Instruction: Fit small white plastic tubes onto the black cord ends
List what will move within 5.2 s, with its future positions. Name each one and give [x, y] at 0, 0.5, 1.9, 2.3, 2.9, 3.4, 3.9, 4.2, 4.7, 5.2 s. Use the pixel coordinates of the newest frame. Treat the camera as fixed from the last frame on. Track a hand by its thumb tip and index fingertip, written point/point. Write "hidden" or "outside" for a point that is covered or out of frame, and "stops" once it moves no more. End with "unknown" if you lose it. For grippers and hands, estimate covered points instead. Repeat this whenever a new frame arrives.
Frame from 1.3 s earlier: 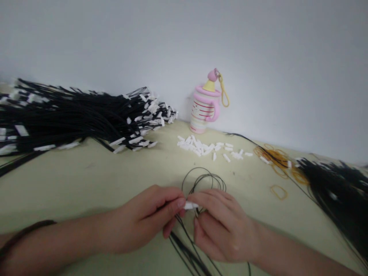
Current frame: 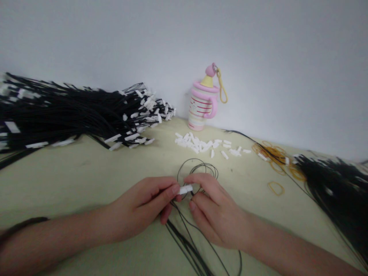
left hand: [182, 190]/[172, 212] [183, 194]/[170, 219] [184, 198]/[169, 222] [184, 201]/[171, 221] stops
right hand: [193, 205]/[192, 208] [195, 200]/[187, 199] [191, 204]/[192, 212] stops

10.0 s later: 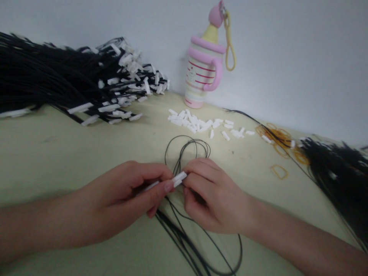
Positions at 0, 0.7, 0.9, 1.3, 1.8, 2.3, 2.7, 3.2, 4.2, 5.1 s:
bunch of black cords with white tubes: [177, 182] [177, 183] [177, 183] [177, 182] [177, 185] [175, 183] [173, 181] [173, 180] [165, 168] [165, 165]
left hand: [174, 189]/[158, 209] [174, 189]/[158, 210] [174, 190]/[157, 212] [171, 190]/[155, 209] [175, 191]/[158, 210] [173, 181]/[155, 211] [173, 178]/[159, 207] [177, 172]/[167, 199] [168, 157]/[168, 183] [167, 152]/[168, 174]
right hand: [185, 195]/[185, 197] [186, 195]/[186, 196] [184, 194]/[186, 196] [185, 194]/[185, 195] [191, 196]/[190, 204] [193, 192]/[190, 198] [193, 190]/[187, 195] [195, 188]/[191, 195] [205, 171]/[194, 157] [205, 170]/[201, 175]

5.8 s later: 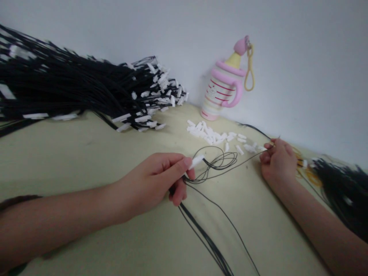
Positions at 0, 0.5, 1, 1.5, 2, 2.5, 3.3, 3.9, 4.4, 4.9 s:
bunch of black cords with white tubes: [193, 170] [192, 170] [191, 168] [191, 170] [190, 170] [190, 170] [192, 173] [192, 172] [194, 172] [199, 180]
left hand: [194, 160]/[195, 182] [194, 160]/[195, 181] [192, 157]/[191, 179] [194, 158]/[193, 179] [194, 159]/[191, 180] [194, 159]/[190, 181] [195, 164]/[189, 186] [195, 162]/[190, 184] [193, 161]/[189, 184] [201, 175]/[195, 191]
right hand: [272, 142]/[274, 140] [268, 137]/[267, 138] [243, 159]/[243, 168] [234, 191]/[238, 205] [271, 138]/[274, 152] [264, 137]/[268, 149] [223, 180]/[223, 182] [225, 177]/[222, 177] [233, 179]/[227, 181] [230, 181]/[223, 185]

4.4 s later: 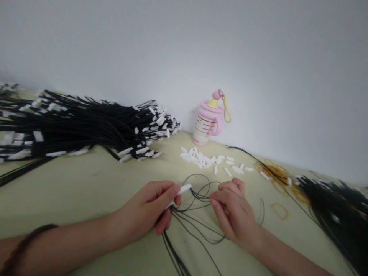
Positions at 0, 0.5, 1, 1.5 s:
bunch of black cords with white tubes: [183, 196] [188, 203] [190, 213] [187, 210]
left hand: [182, 186]/[179, 207] [188, 198]/[184, 214] [190, 211]/[179, 232] [183, 233]/[182, 226]
right hand: [216, 200]/[211, 203] [214, 203]/[207, 206] [204, 206]/[199, 210] [203, 204]/[198, 212]

